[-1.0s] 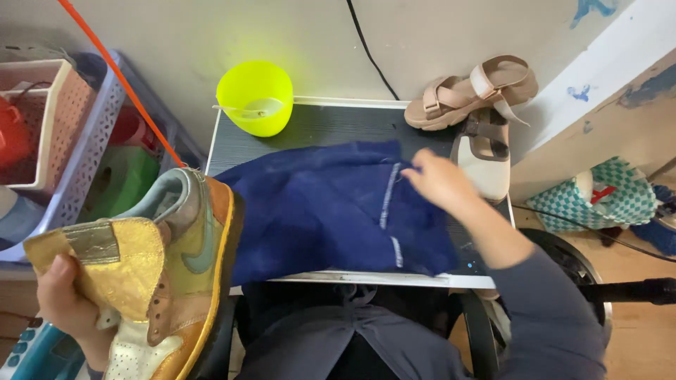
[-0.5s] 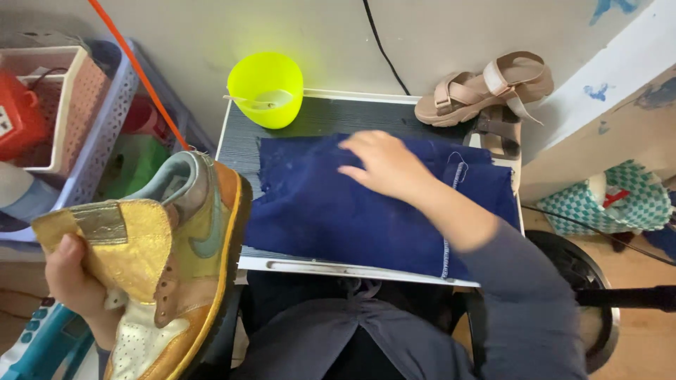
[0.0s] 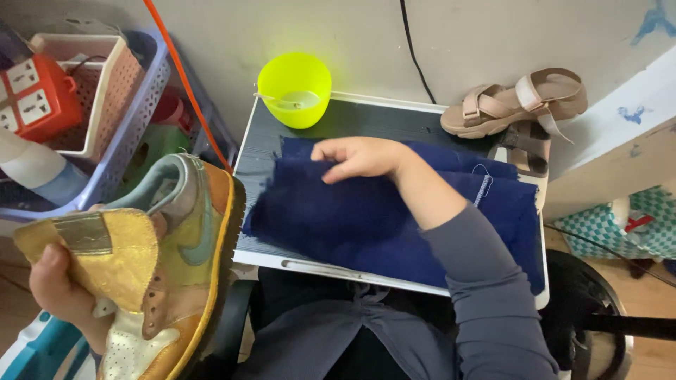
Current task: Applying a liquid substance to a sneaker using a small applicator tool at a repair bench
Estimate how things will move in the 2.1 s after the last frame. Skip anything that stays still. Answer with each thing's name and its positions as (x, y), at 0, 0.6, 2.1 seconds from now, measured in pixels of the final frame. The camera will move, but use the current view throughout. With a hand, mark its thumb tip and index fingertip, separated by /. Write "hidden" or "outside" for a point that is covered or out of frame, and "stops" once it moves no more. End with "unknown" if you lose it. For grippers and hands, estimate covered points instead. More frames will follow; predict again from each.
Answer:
yellow and orange sneaker: (153, 274) (212, 246) (192, 251)
left hand: (58, 252)/(72, 230) (131, 197)/(135, 192) (111, 218)/(128, 190)
right hand: (324, 181)/(321, 174) (296, 244)/(292, 205) (336, 155)/(337, 148)

